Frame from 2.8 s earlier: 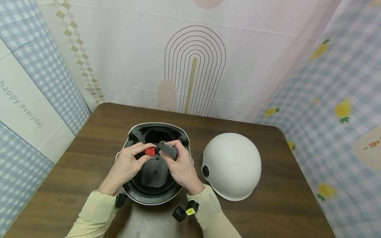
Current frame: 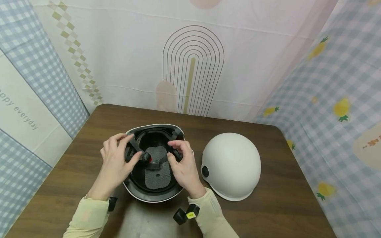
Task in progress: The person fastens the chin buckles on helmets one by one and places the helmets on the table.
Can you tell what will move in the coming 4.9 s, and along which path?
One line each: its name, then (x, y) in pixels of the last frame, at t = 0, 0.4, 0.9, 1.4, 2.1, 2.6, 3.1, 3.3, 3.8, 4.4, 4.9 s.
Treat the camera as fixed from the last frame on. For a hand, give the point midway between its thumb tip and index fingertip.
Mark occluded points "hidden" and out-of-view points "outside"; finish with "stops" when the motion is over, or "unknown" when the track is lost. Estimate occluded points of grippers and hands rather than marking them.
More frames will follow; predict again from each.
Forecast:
white helmet: (154, 163) (152, 162) (153, 164) (152, 162) (152, 161) (155, 161) (155, 159) (155, 158) (154, 156) stops
left hand: (139, 144) (125, 141) (123, 145) (123, 144) (126, 144) (129, 153) (129, 155) (130, 153) (134, 151) (136, 149) (137, 148)
right hand: (170, 148) (177, 144) (183, 143) unknown

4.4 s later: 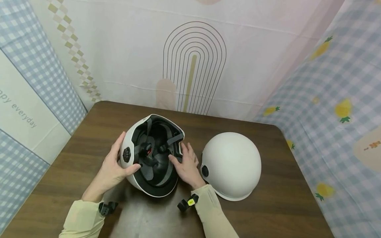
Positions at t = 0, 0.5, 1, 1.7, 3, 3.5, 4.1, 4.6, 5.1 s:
white helmet: (152, 155) (153, 154) (154, 155) (156, 153) (154, 155) (153, 154) (151, 152) (147, 150) (147, 150)
left hand: (135, 148) (136, 147) (137, 149) (131, 146) (133, 147) (133, 144) (132, 143) (128, 143) (127, 141)
right hand: (177, 148) (170, 138) (148, 142) (150, 141) (153, 139) (152, 140) (155, 137) (155, 136) (158, 137)

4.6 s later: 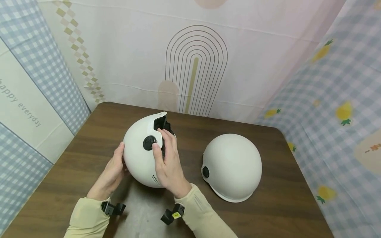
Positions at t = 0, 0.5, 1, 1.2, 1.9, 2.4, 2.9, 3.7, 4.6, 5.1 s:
white helmet: (149, 150) (149, 149) (150, 149) (151, 150) (151, 150) (152, 151) (153, 150) (156, 150) stops
right hand: (157, 136) (160, 136) (166, 135) (168, 135) (172, 135) (175, 137) (178, 138) (185, 137) (191, 136) (186, 137)

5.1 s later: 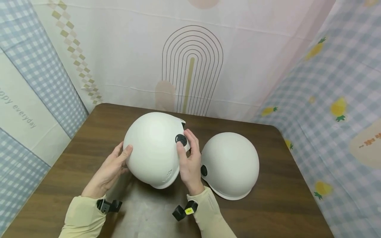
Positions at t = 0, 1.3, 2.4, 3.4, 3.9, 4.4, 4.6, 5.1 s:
white helmet: (155, 149) (155, 151) (156, 154) (158, 155) stops
right hand: (183, 136) (181, 142) (182, 148) (182, 149) stops

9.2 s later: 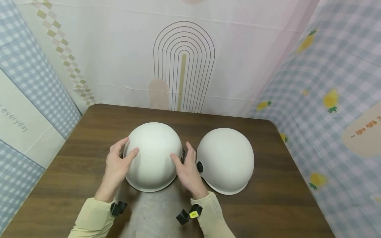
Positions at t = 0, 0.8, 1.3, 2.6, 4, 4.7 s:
white helmet: (225, 161) (225, 161) (225, 161) (227, 159) (232, 159) (234, 158)
left hand: (134, 141) (189, 140) (208, 147) (215, 146) (217, 145) (219, 145)
right hand: (182, 146) (235, 141) (263, 144) unknown

